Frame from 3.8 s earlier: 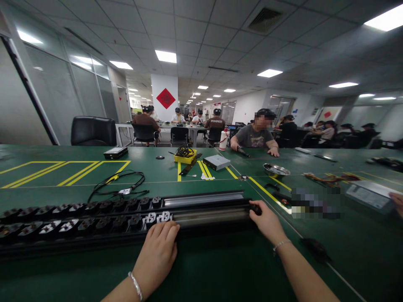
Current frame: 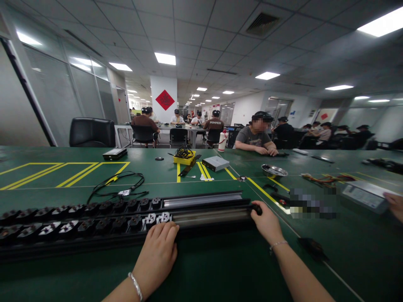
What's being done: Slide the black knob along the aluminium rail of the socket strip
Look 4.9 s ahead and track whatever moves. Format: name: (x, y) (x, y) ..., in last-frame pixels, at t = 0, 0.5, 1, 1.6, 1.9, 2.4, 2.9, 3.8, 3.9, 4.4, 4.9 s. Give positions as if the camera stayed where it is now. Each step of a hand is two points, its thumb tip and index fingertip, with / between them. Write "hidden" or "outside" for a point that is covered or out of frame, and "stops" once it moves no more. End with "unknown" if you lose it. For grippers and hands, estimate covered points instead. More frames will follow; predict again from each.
right hand: (255, 211)/(252, 204) (255, 210)/(254, 203) (256, 210)/(255, 203) (257, 210)/(256, 203) (257, 209)/(258, 203) (258, 209)/(259, 203) stops

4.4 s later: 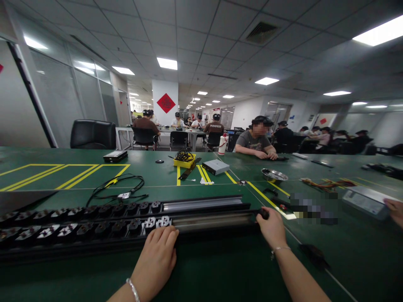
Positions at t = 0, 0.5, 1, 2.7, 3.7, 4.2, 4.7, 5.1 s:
black socket module knob: (264, 214) (265, 214) (264, 214) hidden hidden (302, 237) stops
left hand: (170, 245)/(181, 234) (170, 245)/(180, 234) (170, 245)/(180, 234) (170, 246)/(180, 236) (170, 246)/(180, 235) (171, 247)/(180, 235) (164, 238)/(170, 218) (166, 242)/(170, 217)

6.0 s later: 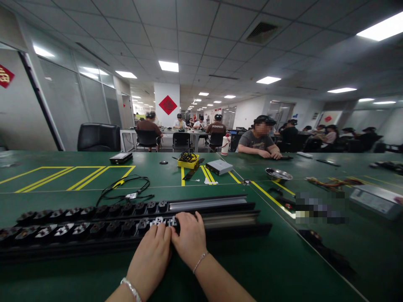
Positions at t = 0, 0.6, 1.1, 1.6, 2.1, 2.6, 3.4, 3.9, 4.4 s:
left hand: (165, 244)/(171, 235) (162, 248)/(171, 234) (162, 247)/(170, 236) (162, 243)/(169, 236) (159, 241)/(169, 233) stops

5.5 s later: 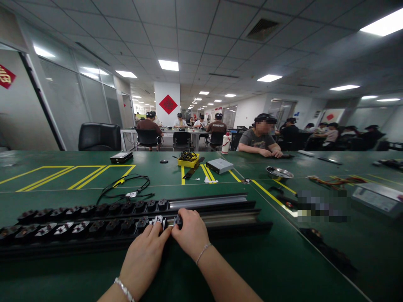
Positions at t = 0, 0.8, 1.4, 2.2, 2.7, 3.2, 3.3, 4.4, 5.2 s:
black socket module knob: (178, 221) (180, 221) (182, 220) (182, 220) (184, 220) (185, 221) (185, 221) (186, 221) (189, 221)
right hand: (179, 225)/(179, 221) (181, 225)/(180, 221) (182, 225)/(182, 219) (182, 225)/(182, 220) (183, 225)/(183, 220) (184, 225)/(184, 219) (184, 225)/(184, 219) (186, 225)/(185, 219) (186, 225)/(186, 215)

